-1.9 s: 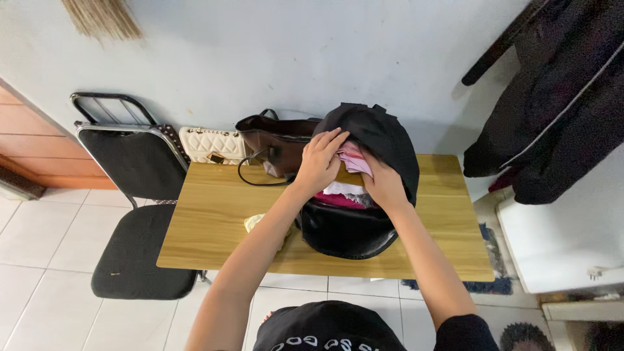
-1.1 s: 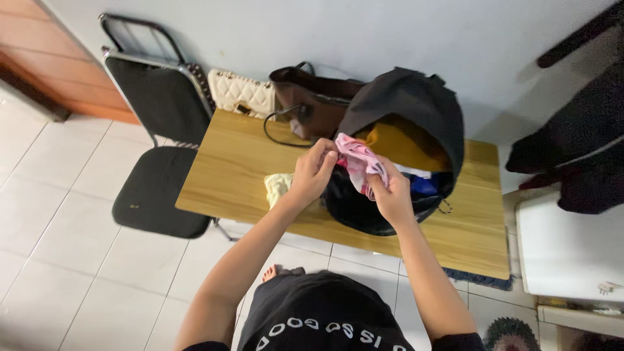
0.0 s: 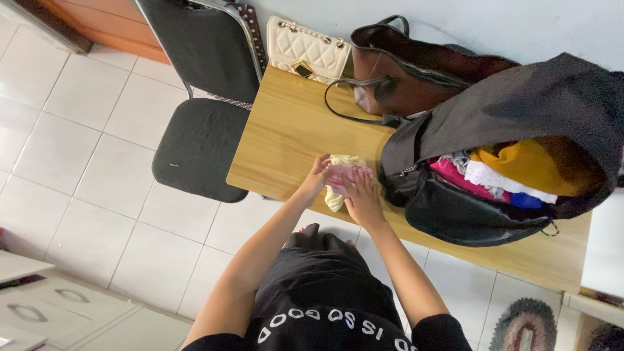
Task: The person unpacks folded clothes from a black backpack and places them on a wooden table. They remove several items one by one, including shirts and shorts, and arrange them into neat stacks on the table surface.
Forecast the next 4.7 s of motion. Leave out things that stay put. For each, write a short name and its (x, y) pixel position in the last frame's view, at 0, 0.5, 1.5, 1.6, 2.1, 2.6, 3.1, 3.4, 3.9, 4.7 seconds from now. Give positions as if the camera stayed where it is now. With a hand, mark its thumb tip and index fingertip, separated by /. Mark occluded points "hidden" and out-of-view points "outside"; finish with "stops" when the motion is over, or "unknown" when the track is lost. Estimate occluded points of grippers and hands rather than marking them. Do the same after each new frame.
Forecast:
black backpack: (502, 153) (502, 153) (492, 142) (488, 140) (477, 142) (491, 152) (543, 168) (559, 174) (606, 189) (584, 198)
small pink patterned garment: (343, 178) (344, 179) (331, 170) stops
left hand: (331, 170)/(329, 152) (334, 164)/(328, 141) (430, 156)/(412, 129) (429, 155)/(418, 129) (426, 160)/(417, 139) (441, 169)/(432, 149) (503, 194)/(488, 167) (520, 202)/(503, 175) (530, 207)/(509, 179) (473, 217)/(473, 189)
right hand: (347, 199)/(344, 174) (352, 198)/(354, 179) (553, 210)/(593, 203) (547, 199)/(576, 189) (536, 187)/(532, 184) (566, 199)/(568, 189) (617, 214)/(614, 208) outside outside (525, 237)/(534, 220)

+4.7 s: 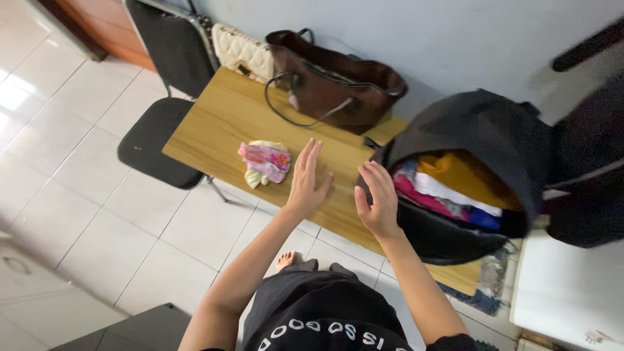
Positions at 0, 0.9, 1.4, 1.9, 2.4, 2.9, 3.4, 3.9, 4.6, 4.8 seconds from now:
small pink patterned garment: (265, 160) (267, 166) (281, 170) (328, 172) (338, 170) (338, 150) stops
small pale yellow garment: (260, 170) (262, 172) (273, 168) (317, 165) (327, 162) (324, 151) stops
mustard garment with white trim: (463, 180) (463, 180) (463, 180) (463, 180) (463, 180) (463, 180) (463, 180) (463, 180) (455, 152) (462, 163)
left hand: (331, 175)/(319, 142) (268, 186)/(250, 170) (272, 179)/(263, 164) (314, 173)/(313, 158) (326, 172)/(327, 151) (313, 172)/(315, 149) (358, 169)/(367, 140) (428, 155)/(455, 136) (431, 148)/(462, 122) (438, 146)/(466, 120)
right hand: (359, 186)/(361, 169) (275, 160)/(277, 143) (289, 170)/(296, 156) (329, 178)/(340, 174) (341, 177)/(353, 175) (328, 177)/(343, 163) (395, 179)/(408, 165) (448, 183)/(491, 148) (476, 172)/(482, 141) (485, 184)/(489, 150)

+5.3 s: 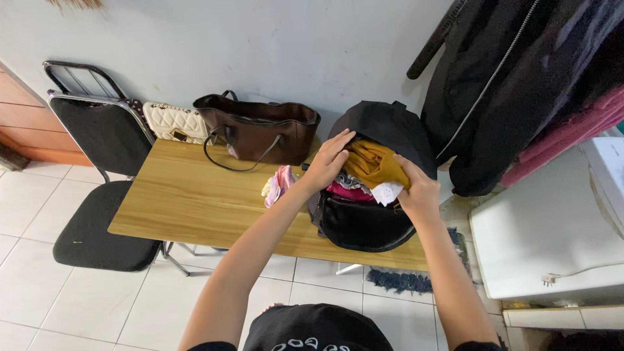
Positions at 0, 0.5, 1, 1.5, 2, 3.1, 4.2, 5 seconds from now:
mustard garment with white trim: (375, 168) (365, 177) (301, 199) (246, 217) (231, 206) (209, 182) (208, 190) (208, 190)
grey printed garment: hidden hidden (351, 171) (351, 171) (351, 171) (351, 171) (351, 171) (357, 156)
left hand: (345, 153)/(353, 133) (344, 203)/(327, 174) (286, 214)/(262, 191) (227, 218)/(223, 203) (218, 203)/(215, 191) (229, 192)/(226, 170) (315, 174)/(320, 150) (321, 173)/(327, 147)
right hand: (398, 181)/(395, 155) (386, 175)/(389, 161) (322, 195)/(316, 183) (267, 210)/(268, 208) (248, 205)/(253, 201) (237, 187)/(244, 165) (343, 181)/(362, 147) (364, 169)/(371, 153)

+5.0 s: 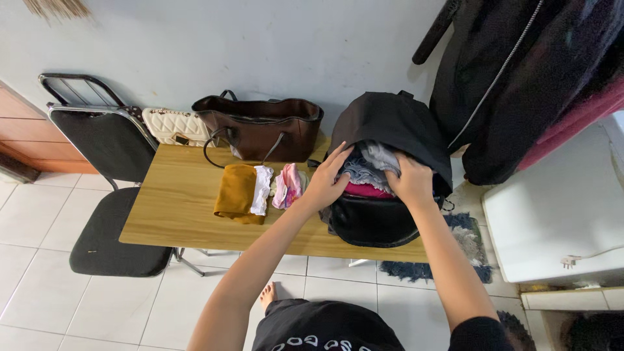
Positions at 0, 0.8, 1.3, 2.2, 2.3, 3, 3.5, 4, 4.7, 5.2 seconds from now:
grey printed garment: (381, 158) (385, 185) (300, 199) (251, 197) (252, 195) (250, 197) (241, 187) stops
left hand: (345, 178)/(350, 150) (348, 197)/(344, 164) (274, 208)/(267, 185) (226, 202)/(211, 184) (224, 201)/(214, 181) (231, 207)/(226, 185) (254, 200)/(248, 175) (308, 192)/(309, 164) (337, 181)/(340, 153) (333, 181)/(336, 152)
right hand: (387, 169)/(394, 152) (413, 189)/(409, 174) (319, 197)/(315, 183) (258, 204)/(277, 190) (256, 200)/(268, 189) (258, 202)/(266, 182) (261, 198)/(262, 175) (326, 191)/(332, 170) (361, 186)/(377, 136) (362, 176)/(377, 146)

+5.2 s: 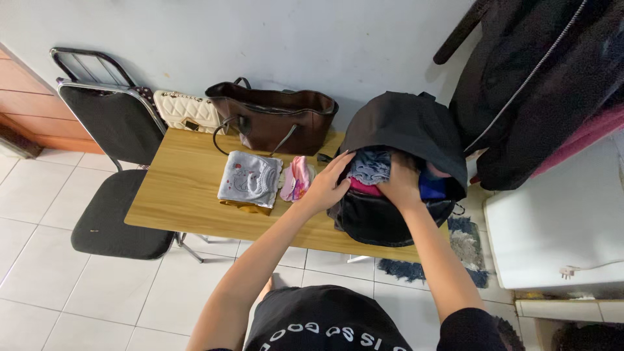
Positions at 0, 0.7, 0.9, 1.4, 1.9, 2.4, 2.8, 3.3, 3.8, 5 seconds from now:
light blue denim shorts: (371, 166) (383, 170) (385, 176) (371, 187) (304, 200) (268, 209) (253, 180) (258, 182) (252, 177) (240, 173)
left hand: (348, 182)/(353, 154) (348, 178)/(350, 151) (349, 171)/(345, 148) (342, 196)/(321, 149) (277, 202)/(270, 177) (248, 201)/(234, 193) (229, 178)/(215, 160) (241, 193)/(231, 166) (239, 188)/(234, 165) (342, 199)/(348, 174)
right hand: (374, 178)/(392, 148) (406, 184)/(406, 160) (414, 190)/(412, 164) (394, 190)/(394, 168) (328, 192)/(324, 186) (285, 192)/(278, 198) (259, 177)/(265, 171) (257, 177)/(270, 174) (261, 184)/(274, 163) (362, 195)/(370, 165)

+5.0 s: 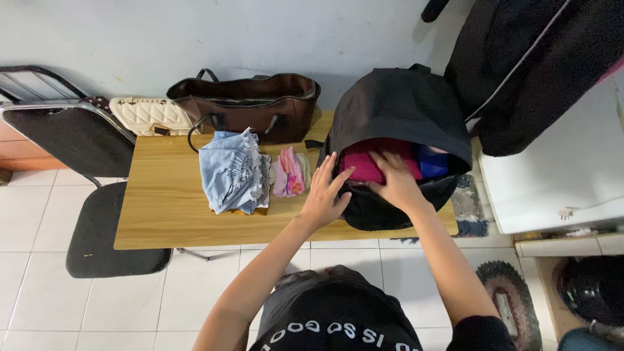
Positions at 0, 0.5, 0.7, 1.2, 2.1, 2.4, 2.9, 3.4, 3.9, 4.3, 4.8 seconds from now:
magenta trousers: (372, 164) (369, 157) (370, 153) (388, 167) (356, 188) (304, 159) (243, 134) (257, 148) (239, 182) (230, 180) (229, 159)
left hand: (348, 194)/(352, 168) (351, 194)/(347, 160) (354, 191)/(345, 157) (372, 199)/(345, 146) (323, 214)/(324, 179) (250, 194)/(277, 169) (226, 193)/(249, 179) (192, 200)/(194, 187) (235, 181)/(229, 167) (211, 188)/(206, 162) (205, 158)/(199, 142)
right hand: (367, 185)/(372, 151) (376, 168)/(374, 147) (383, 161)/(387, 139) (418, 174)/(409, 155) (378, 172)/(366, 162) (321, 133)/(309, 126) (254, 96)/(235, 102) (270, 106)/(269, 102) (237, 173)/(239, 152) (245, 176)/(239, 152) (254, 164)/(263, 140)

